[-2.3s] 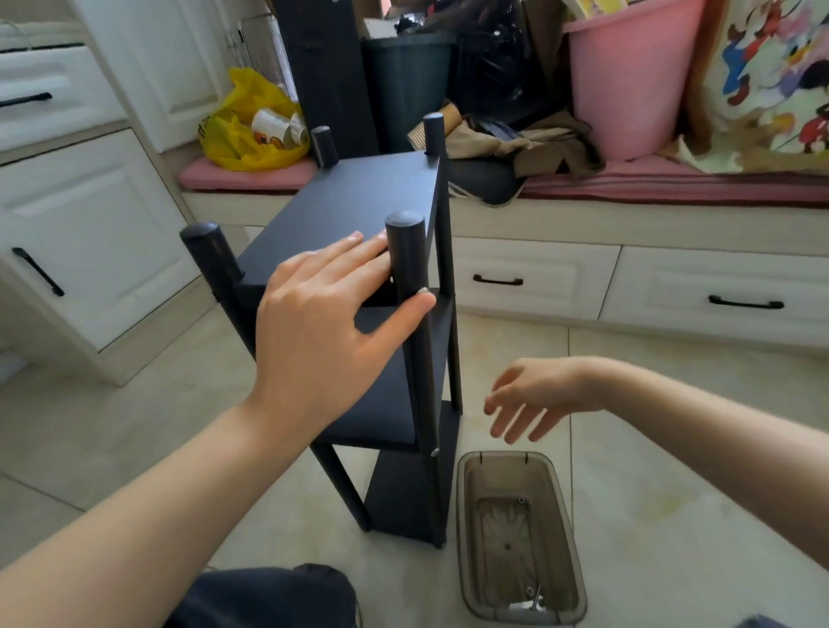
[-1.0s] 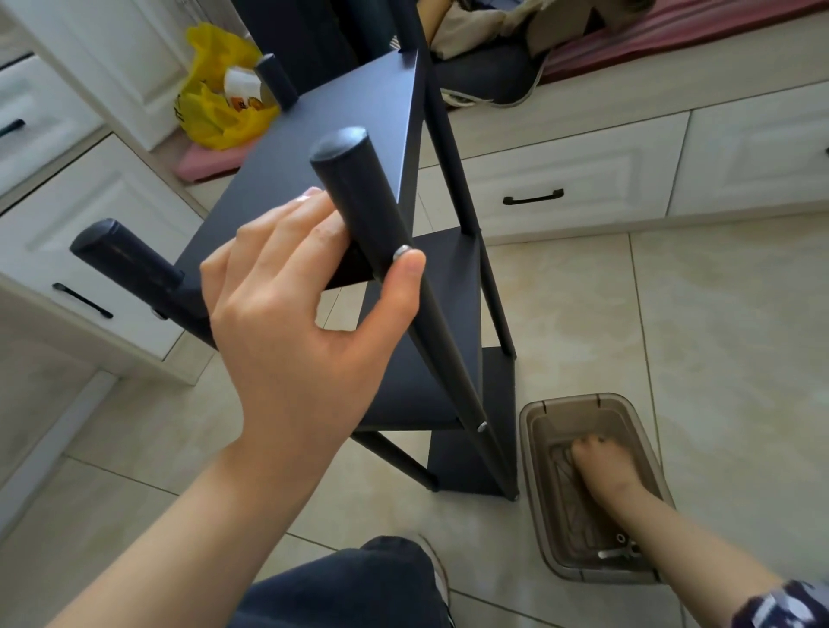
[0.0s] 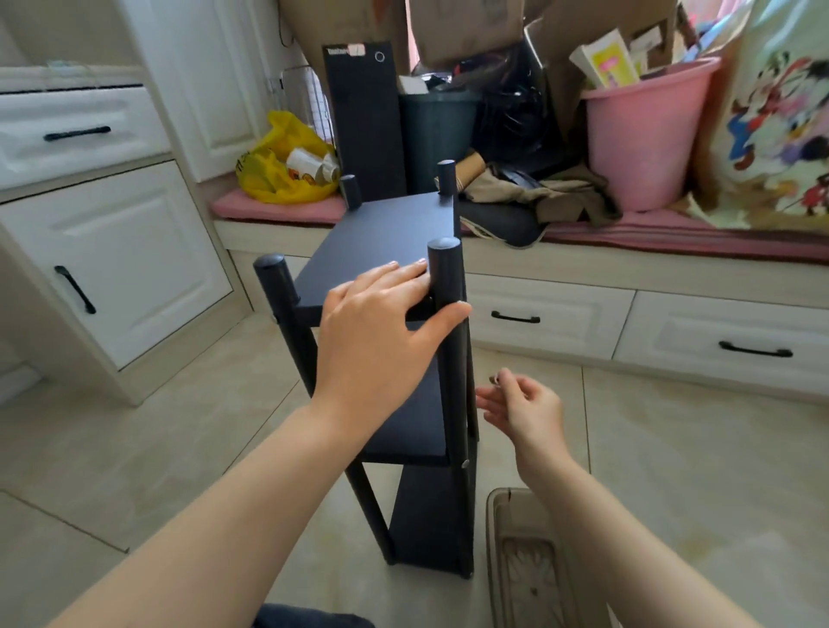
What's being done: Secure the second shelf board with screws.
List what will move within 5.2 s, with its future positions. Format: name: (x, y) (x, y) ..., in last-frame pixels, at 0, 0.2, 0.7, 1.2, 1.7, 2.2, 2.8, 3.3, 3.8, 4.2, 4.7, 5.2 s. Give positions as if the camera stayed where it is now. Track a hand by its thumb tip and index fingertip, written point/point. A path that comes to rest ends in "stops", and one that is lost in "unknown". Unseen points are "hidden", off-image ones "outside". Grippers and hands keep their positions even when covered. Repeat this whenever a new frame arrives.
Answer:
black three-tier shelf rack: (414, 408) (376, 387) (290, 384) (309, 413) (352, 436) (352, 459) (355, 467) (351, 464) (355, 458) stops
small silver nut: (495, 379) (441, 348) (318, 363) (306, 402) (338, 466) (333, 512) (315, 545) (318, 548) (305, 556) hidden hidden hidden
left hand: (465, 297)/(444, 266) (400, 276)/(397, 258) (224, 284)/(229, 283) (182, 421)/(192, 416) (251, 533)/(256, 525) (263, 582)/(268, 567) (268, 608)/(252, 579) (274, 595)/(266, 522) (277, 594)/(275, 537) stops
right hand: (503, 371)/(489, 381) (446, 337)/(435, 344) (320, 354)/(314, 359) (306, 396)/(304, 399) (333, 458)/(336, 463) (328, 504)/(332, 512) (309, 535)/(310, 546) (310, 540)/(314, 549) (293, 550)/(295, 559) (272, 579)/(273, 583) stops

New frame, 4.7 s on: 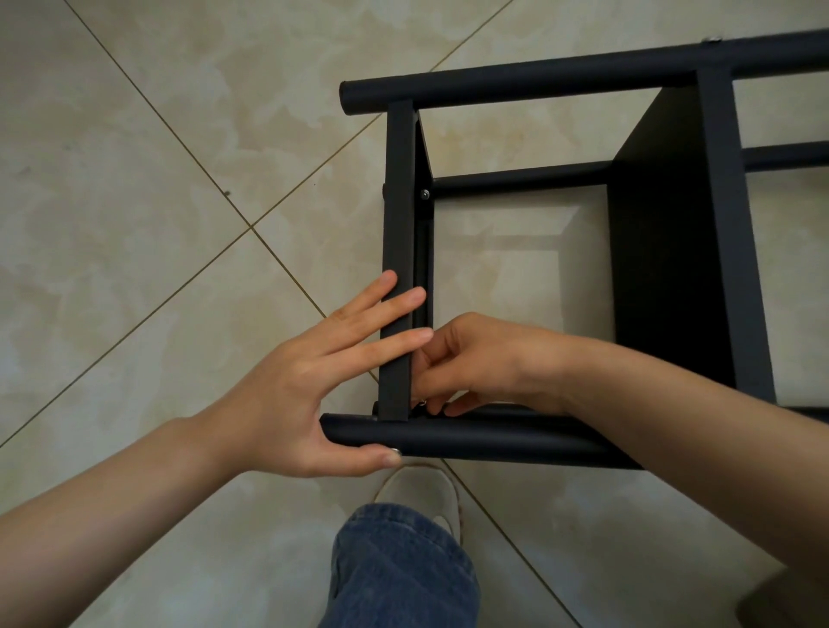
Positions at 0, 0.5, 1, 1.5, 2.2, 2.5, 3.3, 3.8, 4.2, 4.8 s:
right hand: (401, 397)/(400, 402) (400, 398)/(398, 409) (395, 397)/(402, 410) (400, 403)/(406, 414) (399, 407)/(408, 412) (400, 408)/(409, 413) (400, 407)/(408, 415) (404, 411)/(410, 416) stops

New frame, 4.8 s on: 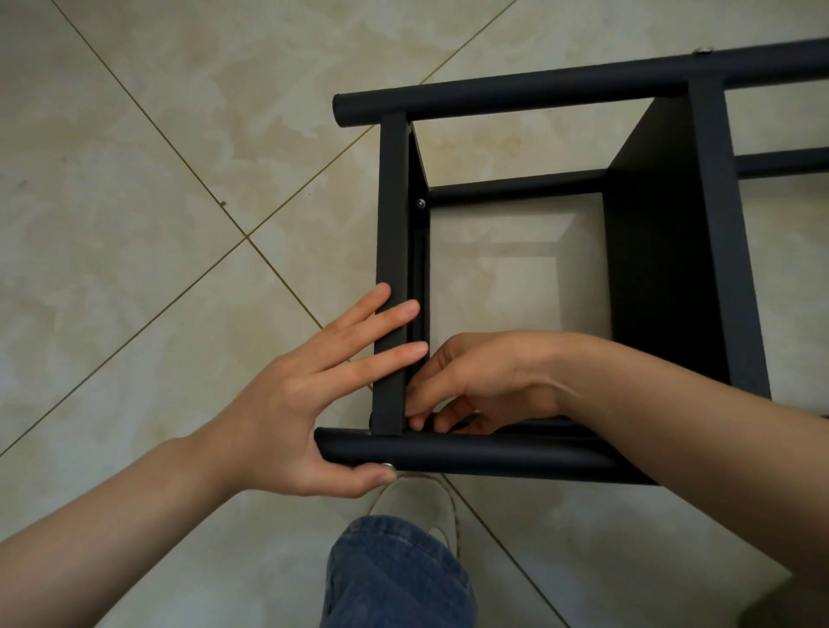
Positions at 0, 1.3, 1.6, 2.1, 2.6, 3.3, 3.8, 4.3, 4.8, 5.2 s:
black three-tier shelf rack: (675, 260) (673, 260) (672, 260) (673, 259) (674, 261) (684, 282) (742, 283) hidden hidden hidden
left hand: (407, 450)/(419, 335) (407, 449)/(416, 335) (406, 450)/(415, 332) (402, 454)/(402, 329) (400, 475)/(381, 376) (394, 458)/(372, 361) (410, 467)/(380, 347) unknown
right hand: (398, 422)/(410, 430) (398, 424)/(403, 430) (398, 421)/(397, 428) (404, 419)/(404, 425) (426, 417)/(403, 424) (449, 459)/(408, 413) (534, 465)/(441, 395) (795, 471)/(707, 273) unknown

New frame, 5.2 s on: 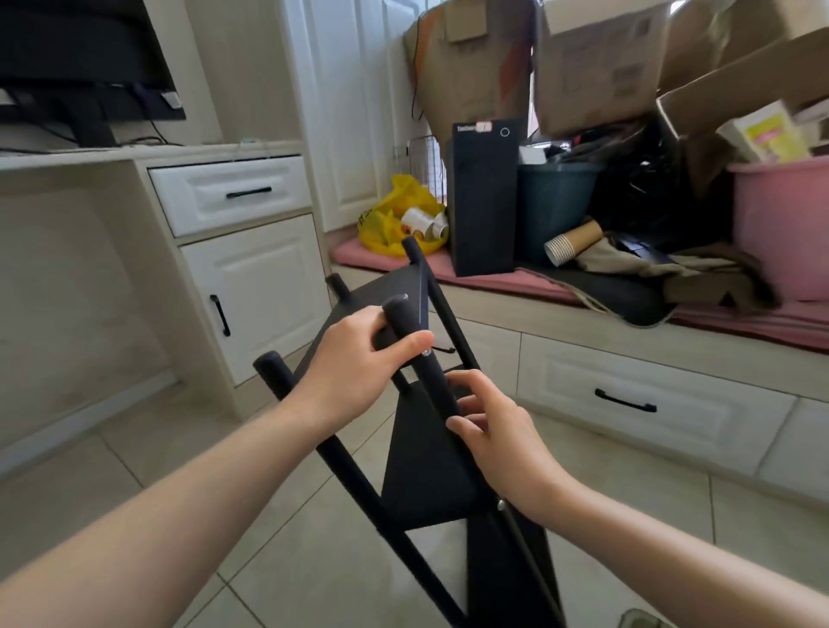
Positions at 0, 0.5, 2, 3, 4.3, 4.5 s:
black three-tier shelf rack: (427, 447) (441, 479) (418, 482) (438, 471) (514, 510) (526, 518)
left hand: (430, 332)/(417, 317) (453, 376)/(423, 317) (342, 394)/(341, 401) (315, 356)/(328, 342) (518, 378)/(541, 386) (530, 383)/(549, 390)
right hand: (447, 415)/(435, 381) (448, 458)/(452, 414) (541, 398)/(562, 380) (558, 411)/(561, 393) (551, 483)/(574, 464) (562, 488)/(585, 469)

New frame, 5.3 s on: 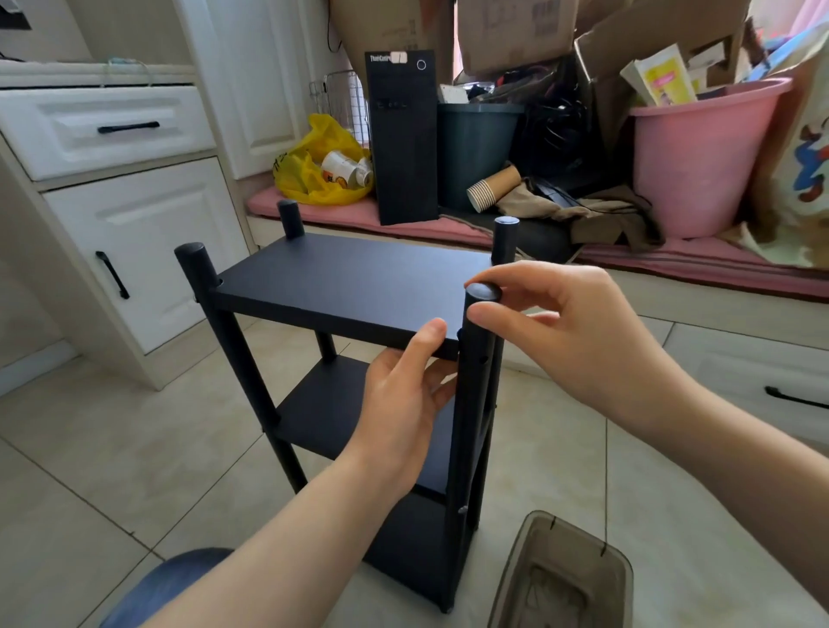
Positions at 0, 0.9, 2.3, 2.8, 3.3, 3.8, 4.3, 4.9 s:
black three-tier shelf rack: (376, 427) (384, 436) (413, 446) (415, 440) (418, 436) (421, 432) (401, 443) (380, 436)
left hand: (442, 325)/(458, 340) (438, 334)/(465, 354) (448, 333)/(467, 364) (447, 333)/(468, 365) (447, 333)/(465, 361) (445, 335)/(465, 359) (447, 330)/(468, 363) (438, 331)/(466, 351)
right hand: (472, 308)/(462, 291) (538, 316)/(516, 308) outside outside outside outside (505, 592)/(499, 584) (488, 498)/(479, 484)

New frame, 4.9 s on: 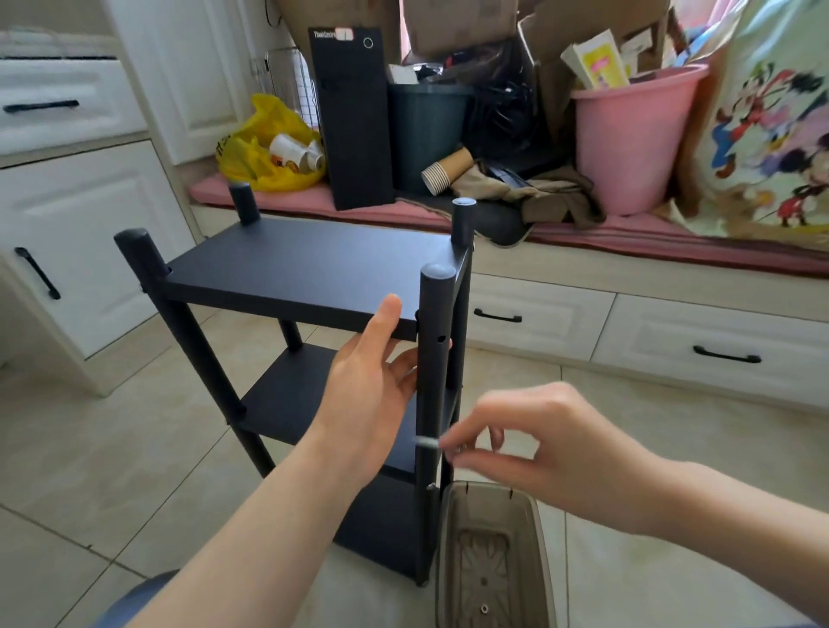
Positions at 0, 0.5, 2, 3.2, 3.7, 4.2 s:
long silver screw: (429, 443) (457, 351) (445, 340) hidden hidden hidden
left hand: (400, 303)/(428, 322) (404, 310)/(422, 320) (404, 314)/(430, 321) (405, 314)/(429, 322) (404, 310)/(429, 316) (431, 322)/(416, 286)
right hand: (455, 454)/(446, 443) (469, 375)/(466, 363) (442, 355)/(448, 344) (437, 338)/(453, 289) (432, 334)/(428, 286) (438, 330)/(426, 287)

